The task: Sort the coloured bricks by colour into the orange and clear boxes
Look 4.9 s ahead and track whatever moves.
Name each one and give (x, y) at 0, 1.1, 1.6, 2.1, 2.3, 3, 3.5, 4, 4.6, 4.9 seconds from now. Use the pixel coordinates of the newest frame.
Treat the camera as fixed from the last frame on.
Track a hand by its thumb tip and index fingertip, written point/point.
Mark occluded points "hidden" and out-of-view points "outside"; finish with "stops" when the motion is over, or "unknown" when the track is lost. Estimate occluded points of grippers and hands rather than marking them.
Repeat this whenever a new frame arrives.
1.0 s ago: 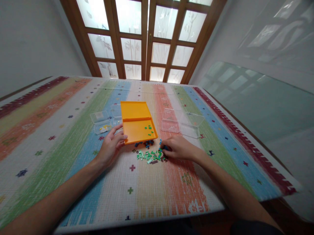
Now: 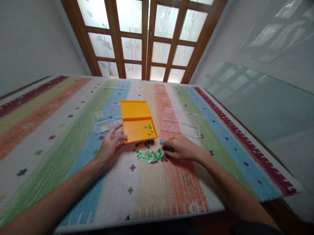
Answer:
small green brick: hidden hidden hidden (160, 151) (160, 151) (151, 134) hidden hidden hidden hidden
right hand: (165, 152)/(165, 153) (164, 149)/(162, 151) (165, 150)/(163, 152) (163, 151)/(163, 151) (162, 151)/(163, 149) (155, 135)/(153, 135) (153, 133)/(149, 135) (165, 154)/(163, 156) (163, 153)/(162, 154) (161, 153)/(161, 153)

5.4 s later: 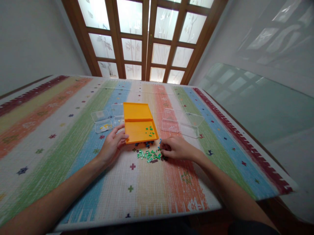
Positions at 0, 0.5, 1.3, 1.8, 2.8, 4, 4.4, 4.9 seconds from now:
small green bricks: hidden hidden hidden hidden hidden hidden (160, 136) (142, 133)
right hand: (163, 152)/(163, 153) (162, 152)/(161, 152) (166, 152)/(164, 154) (161, 152)/(160, 154) (165, 152)/(163, 151) (162, 150)/(163, 151) (163, 136)/(161, 135) (145, 134)/(144, 132)

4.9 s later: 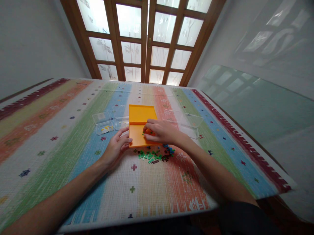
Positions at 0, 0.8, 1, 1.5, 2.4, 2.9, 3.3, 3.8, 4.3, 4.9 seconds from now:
small green brick: hidden hidden hidden hidden hidden hidden hidden (171, 154) (149, 133) hidden
right hand: (145, 135)/(145, 133) (175, 151)/(174, 154) (173, 144)/(174, 146) (149, 134)/(148, 135) (146, 135)/(143, 135) (170, 147)/(168, 149) (175, 157)/(175, 158) (173, 154)/(175, 157) (151, 133)/(152, 134) (166, 161)/(166, 163)

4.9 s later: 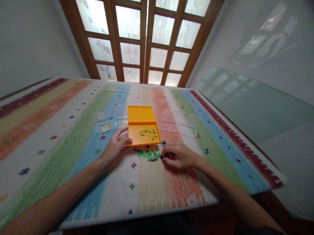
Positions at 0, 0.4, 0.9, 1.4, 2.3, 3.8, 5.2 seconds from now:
right hand: (165, 159)/(164, 161) (160, 158)/(160, 158) (161, 145)/(162, 148) (152, 136)/(155, 139) (164, 158)/(166, 159) (164, 153)/(164, 155) (163, 154)/(162, 157)

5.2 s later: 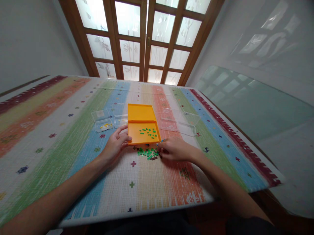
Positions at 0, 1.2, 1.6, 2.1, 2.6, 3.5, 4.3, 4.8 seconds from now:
right hand: (163, 153)/(162, 155) (150, 136)/(149, 138) (145, 137)/(145, 140) (163, 149)/(161, 152) (160, 149)/(158, 154) (152, 133)/(152, 133) (159, 155)/(157, 154) (158, 157)/(158, 155)

